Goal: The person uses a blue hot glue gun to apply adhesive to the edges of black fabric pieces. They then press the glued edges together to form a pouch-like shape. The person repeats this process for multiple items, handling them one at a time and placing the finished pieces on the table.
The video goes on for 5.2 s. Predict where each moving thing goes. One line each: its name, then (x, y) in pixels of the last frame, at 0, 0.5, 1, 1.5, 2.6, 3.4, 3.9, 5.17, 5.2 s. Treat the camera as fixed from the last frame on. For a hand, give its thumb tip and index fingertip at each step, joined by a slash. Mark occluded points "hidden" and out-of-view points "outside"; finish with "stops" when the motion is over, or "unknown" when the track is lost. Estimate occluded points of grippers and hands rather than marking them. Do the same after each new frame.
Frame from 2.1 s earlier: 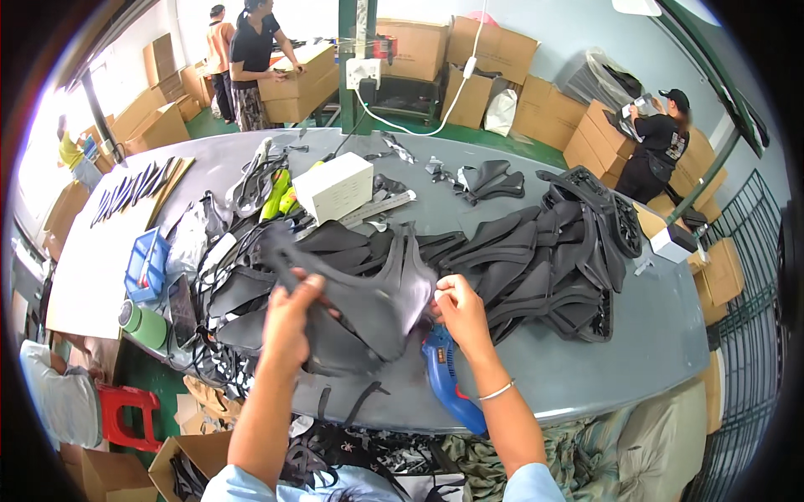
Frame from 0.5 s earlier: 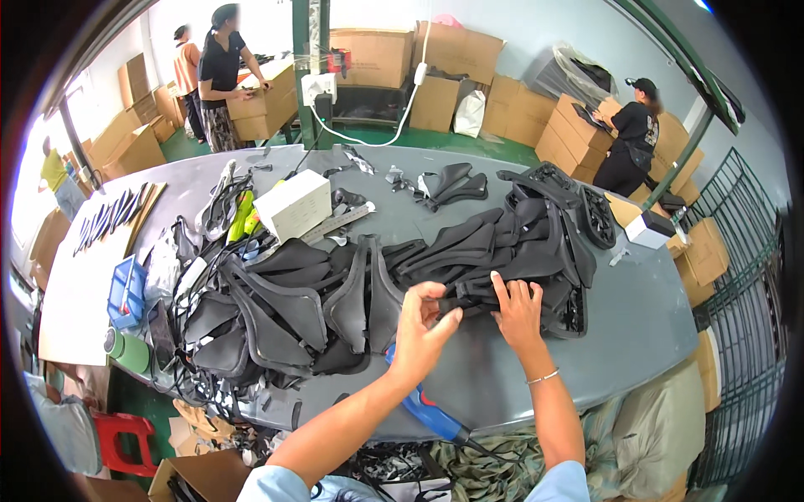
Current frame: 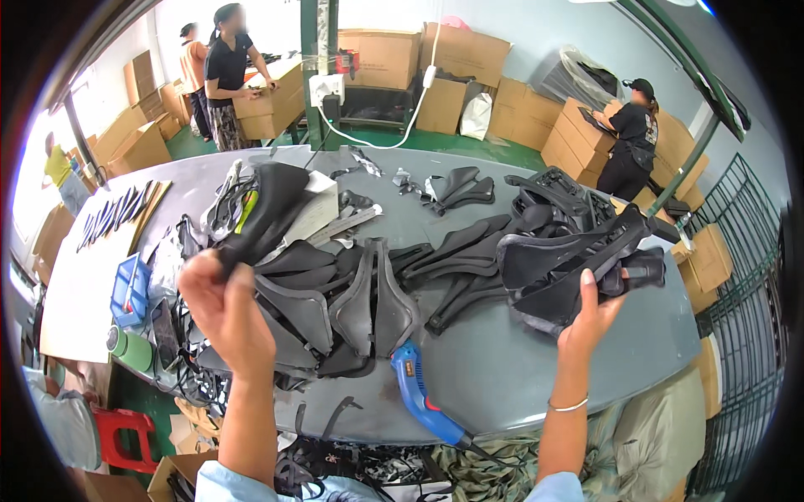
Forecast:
black fabric piece: (291, 320) (291, 320) (266, 332) (262, 355) (281, 383) (266, 305) (257, 297) stops
black fabric piece: (264, 216) (290, 275) hidden hidden hidden hidden hidden hidden hidden
bunch of black fabric pieces: (572, 270) (392, 230) (357, 297) stops
left hand: (250, 274)/(229, 262) (320, 374)/(325, 365) (274, 375)/(260, 374) (264, 388)/(262, 384) (308, 448)/(306, 438) (276, 337)/(266, 331) (363, 411)/(357, 407) (390, 389)/(386, 386) (392, 390)/(387, 386)
right hand: (579, 271)/(605, 259) (365, 260)/(366, 214) (293, 387)/(300, 377) (302, 421)/(296, 407) (291, 370)/(300, 382) (450, 333)/(443, 310) (467, 275)/(476, 245) (494, 188)/(499, 184) (505, 192)/(511, 188)

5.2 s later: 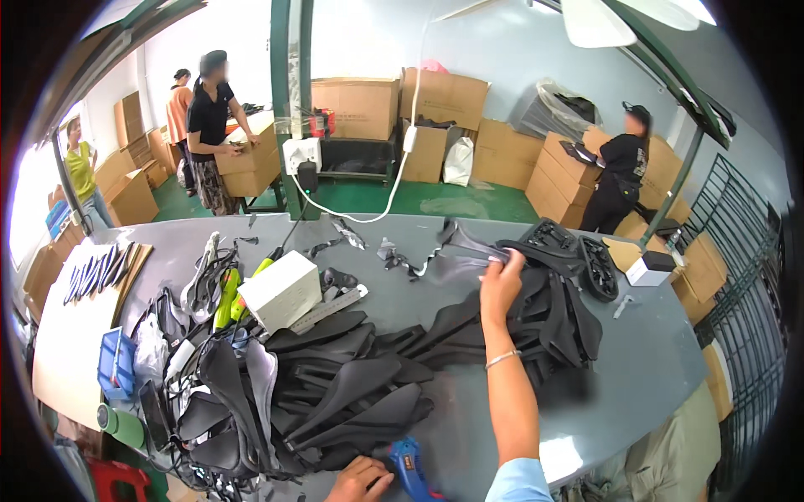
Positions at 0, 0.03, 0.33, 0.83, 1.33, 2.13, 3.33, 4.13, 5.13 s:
black fabric piece: (465, 255) (463, 253) (355, 287) (387, 377) (429, 482) outside outside (279, 497) (262, 365)
black fabric piece: hidden hidden hidden hidden hidden hidden hidden (540, 320) (532, 289)
left hand: (393, 478)/(388, 476) (394, 478)/(390, 475) (394, 476)/(389, 473) (394, 475)/(390, 468) (374, 451)/(370, 446) (340, 495)/(343, 478) outside (268, 463)/(275, 447) (378, 462)/(376, 460)
right hand: (493, 261)/(498, 256) (505, 265)/(510, 260) (436, 329)/(439, 310) (477, 410)/(483, 388) (510, 474)/(521, 453) outside (376, 492)/(381, 487) outside (511, 275)/(532, 268)

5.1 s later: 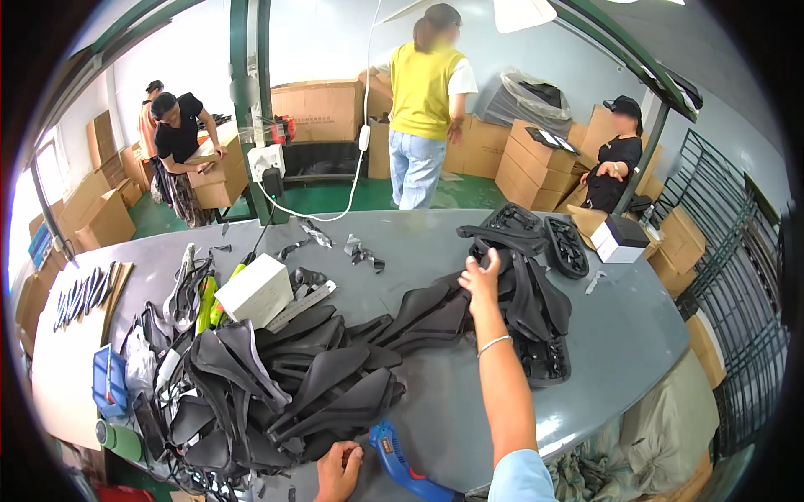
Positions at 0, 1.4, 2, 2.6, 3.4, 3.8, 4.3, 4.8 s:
black fabric piece: (492, 270) (311, 435) (282, 444) (295, 426) (213, 376) (232, 370) (209, 401) (209, 401)
black fabric piece: (538, 299) (538, 299) (546, 301) (385, 352) (244, 350) (274, 350) (263, 360) hidden
black fabric piece: hidden hidden hidden (528, 322) (514, 303) (521, 305) (376, 371) (270, 380)
left hand: (361, 450)/(359, 448) (365, 454)/(358, 429) (292, 461)/(291, 448) (320, 443)/(318, 426) (240, 379)/(242, 369) (250, 387)/(233, 373) (332, 425)/(326, 397) (265, 410)/(265, 395)
right hand: (473, 259)/(494, 251) (380, 458)/(379, 438) (561, 319)/(564, 326) (424, 400)/(429, 384) (531, 300)/(550, 300) (536, 299)/(537, 298) (422, 395)/(406, 374) (489, 343)/(489, 323)

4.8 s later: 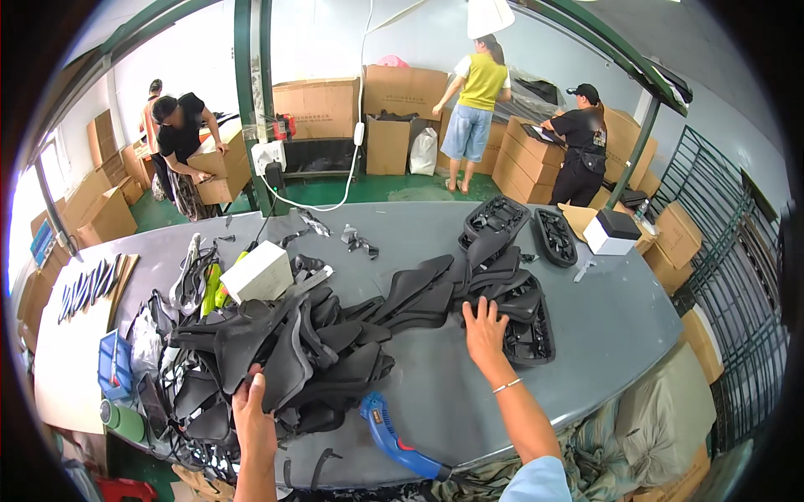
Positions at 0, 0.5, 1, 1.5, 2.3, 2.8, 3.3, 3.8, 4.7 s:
black fabric piece: (509, 299) (503, 297) (480, 307) (493, 326) (267, 348) stops
black fabric piece: hidden hidden (546, 306) (560, 366) (565, 361) (373, 341) (345, 358) stops
black fabric piece: hidden hidden hidden hidden (413, 286) (413, 286) (415, 288) (400, 268) (354, 360)
black fabric piece: hidden hidden hidden hidden hidden hidden (384, 305) (384, 305) (414, 275)
black plastic saddle shell: (525, 333) (527, 341) (489, 370) stops
left hand: (261, 380)/(261, 368) (262, 412)/(251, 398) (428, 420)/(412, 387) (457, 394)/(454, 380) (256, 376)/(232, 351) (371, 438)/(368, 431) (352, 442)/(348, 436) (352, 440)/(348, 436) (351, 443)/(338, 450)
right hand: (472, 324)/(471, 305) (506, 319)/(510, 301) (501, 342)/(498, 331) (495, 365)/(495, 356) (564, 377)/(570, 367) (436, 335)/(431, 326) (440, 291)/(459, 283) (427, 261)/(432, 250) (442, 277)/(466, 268)

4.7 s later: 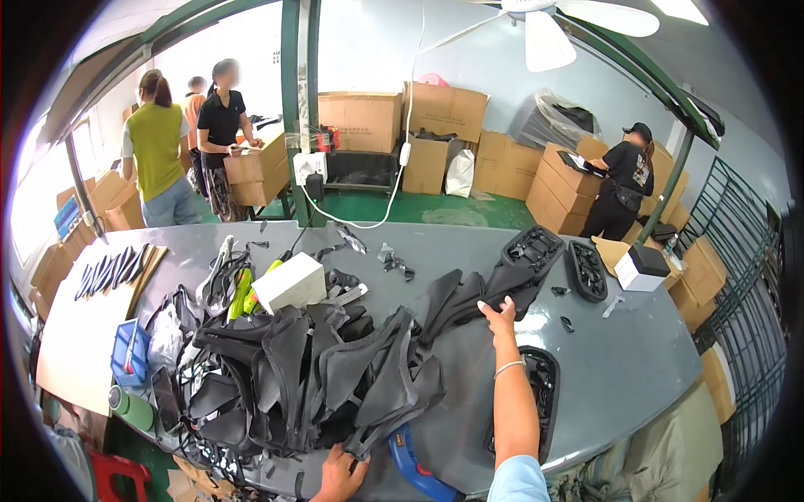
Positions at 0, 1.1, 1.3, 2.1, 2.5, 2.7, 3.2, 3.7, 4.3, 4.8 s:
black fabric piece: (389, 383) (389, 382) (394, 381) (370, 408) (275, 496) outside outside outside outside outside
black fabric piece: (455, 301) (454, 363) (444, 366) (444, 366) hidden hidden hidden hidden hidden hidden
black fabric piece: (513, 286) (513, 286) (512, 290) (458, 357) (445, 367) (445, 367) (445, 367) (445, 367) hidden hidden
left hand: (371, 461)/(357, 466) (371, 461)/(361, 459) (370, 461)/(361, 459) (368, 463)/(370, 458) outside/(303, 489) outside outside outside outside outside
right hand: (481, 304)/(505, 298) (451, 324)/(455, 321) (465, 310)/(461, 301) (441, 431)/(444, 434) outside unknown

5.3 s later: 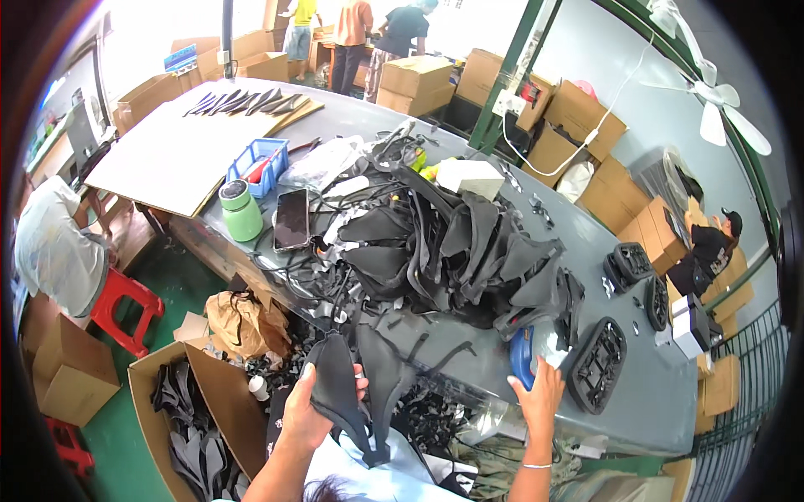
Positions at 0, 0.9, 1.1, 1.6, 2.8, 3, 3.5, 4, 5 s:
blue hot glue gun: (521, 355) (354, 405) (331, 413) (325, 418) (406, 316) (385, 326) (333, 411) (325, 417) (342, 408)
black fabric piece: (358, 383) (259, 359) (233, 364) (234, 356) (318, 396) (291, 416) (192, 412) (189, 430) (175, 405)
left hand: (305, 363)/(343, 356) (247, 383)/(269, 346) (234, 403)/(250, 355) (250, 417)/(252, 364) (341, 447)/(355, 444) (325, 410)/(346, 381) (215, 393)/(232, 341) (227, 411)/(236, 356) (241, 371)/(249, 347)
right hand: (509, 379)/(533, 359) (355, 459)/(378, 424) (337, 457)/(362, 431) (333, 459)/(358, 434) (365, 383)/(384, 356) (351, 394)/(369, 360) (336, 459)/(369, 436) (331, 463)/(364, 439) (355, 448)/(383, 429)

